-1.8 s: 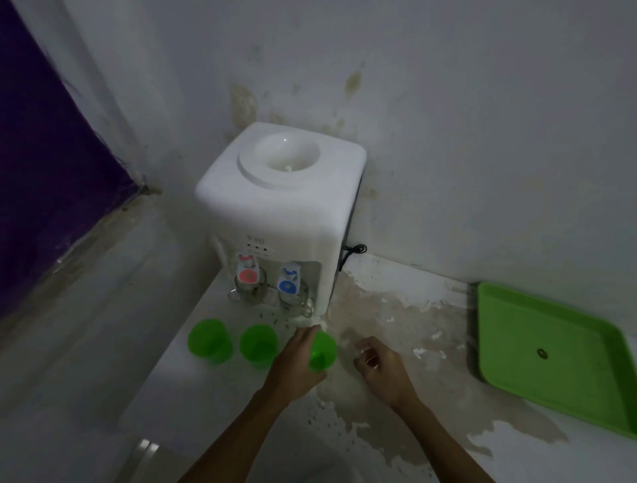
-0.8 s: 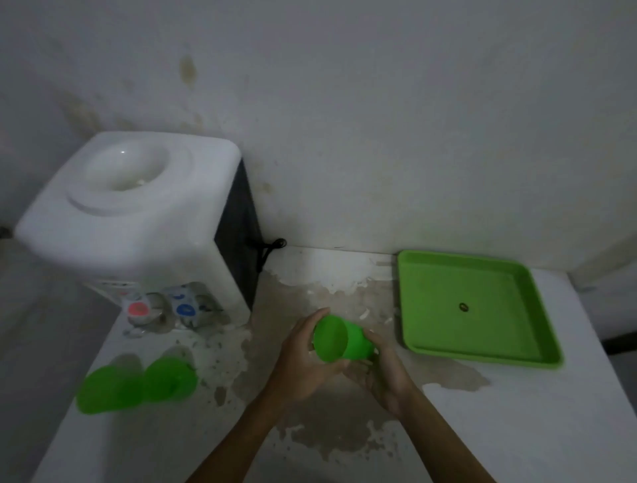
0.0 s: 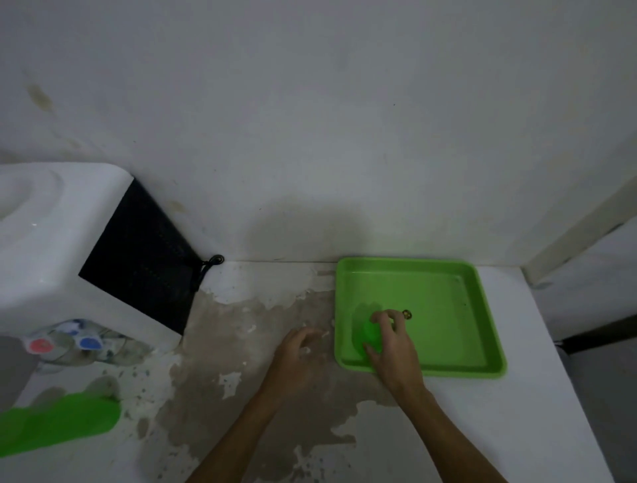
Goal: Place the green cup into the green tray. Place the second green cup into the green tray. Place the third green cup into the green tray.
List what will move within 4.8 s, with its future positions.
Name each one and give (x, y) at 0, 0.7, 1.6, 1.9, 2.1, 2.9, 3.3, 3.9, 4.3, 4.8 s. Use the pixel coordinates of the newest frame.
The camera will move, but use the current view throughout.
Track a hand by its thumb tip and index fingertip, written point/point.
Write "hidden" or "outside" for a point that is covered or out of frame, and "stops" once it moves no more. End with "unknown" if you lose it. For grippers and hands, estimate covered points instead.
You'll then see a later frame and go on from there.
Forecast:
green plastic cup: (85, 414) (85, 414) (92, 405) (121, 386) (174, 377) (374, 381) (429, 332) (419, 339) stops
left hand: (324, 355)/(324, 335) (262, 369)/(261, 361) (86, 424)/(73, 388) (111, 406)/(102, 364) (161, 402)/(153, 353) (336, 389)/(333, 355) (359, 356)/(364, 335) (345, 352)/(347, 332) (287, 373)/(290, 365) (77, 441)/(77, 432)
right hand: (367, 352)/(373, 326) (303, 348)/(309, 347) (127, 395)/(120, 394) (165, 390)/(163, 397) (204, 374)/(203, 382) (369, 375)/(388, 350) (420, 351)/(437, 318) (409, 349)/(427, 324) (341, 345)/(341, 347) (144, 399)/(139, 400)

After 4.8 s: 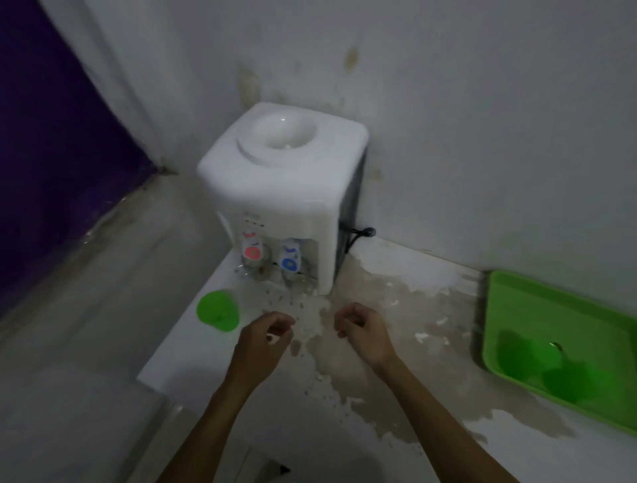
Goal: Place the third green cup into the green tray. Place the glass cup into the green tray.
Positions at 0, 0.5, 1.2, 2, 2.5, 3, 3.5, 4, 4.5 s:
green plastic cup: (218, 311) (228, 308) (285, 306) (491, 383) (619, 407) (604, 399) (627, 399) (636, 403) (636, 403)
left hand: (288, 335)/(294, 328) (225, 319)/(217, 292) (286, 319)/(283, 283) (545, 382)/(536, 350) (567, 372)/(574, 359) (562, 365)/(567, 355) (550, 367)/(559, 358) (405, 345)/(414, 342) (285, 305)/(281, 288)
right hand: (341, 324)/(337, 323) (278, 311)/(272, 311) (327, 325)/(323, 327) (541, 368)/(529, 364) outside (627, 403)/outside outside (462, 343)/(464, 343) (332, 299)/(329, 299)

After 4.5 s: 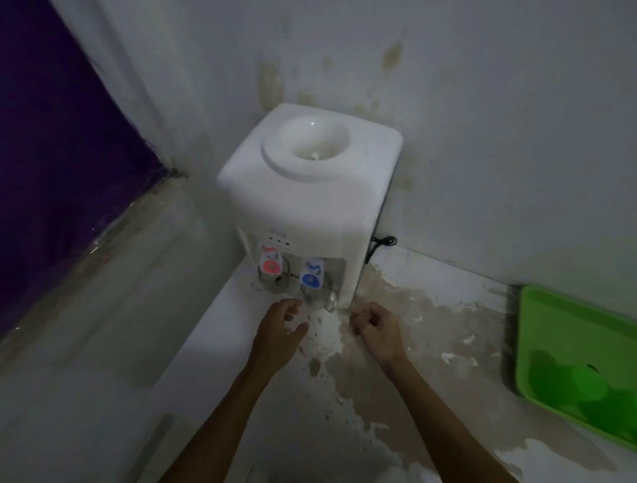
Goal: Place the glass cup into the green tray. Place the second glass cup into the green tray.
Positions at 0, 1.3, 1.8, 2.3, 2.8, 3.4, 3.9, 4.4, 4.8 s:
patterned glass mug: (317, 292) (393, 332) (516, 364) outside (590, 349) (584, 350) stops
left hand: (307, 326)/(302, 307) (415, 364)/(396, 317) (528, 394)/(525, 340) (586, 348)/(593, 328) (561, 338)/(576, 330) (561, 338)/(563, 332) (385, 331)/(390, 327) (280, 294)/(265, 276) (289, 282)/(272, 257)
right hand: (357, 320)/(354, 321) (413, 340)/(391, 350) (541, 358)/(503, 349) outside (590, 365)/(591, 337) (592, 338)/(597, 324) (429, 324)/(430, 322) (321, 310)/(323, 309) (318, 307)/(316, 305)

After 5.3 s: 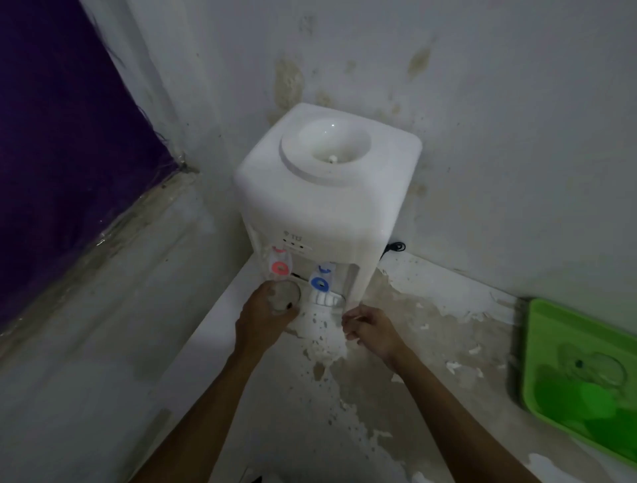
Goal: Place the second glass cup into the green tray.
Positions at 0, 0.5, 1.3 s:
clear glass mug: (283, 298) (400, 333) outside
left hand: (302, 308)/(280, 286) (432, 368)/(405, 314) outside
right hand: (349, 328)/(345, 325) (427, 338)/(400, 347) outside

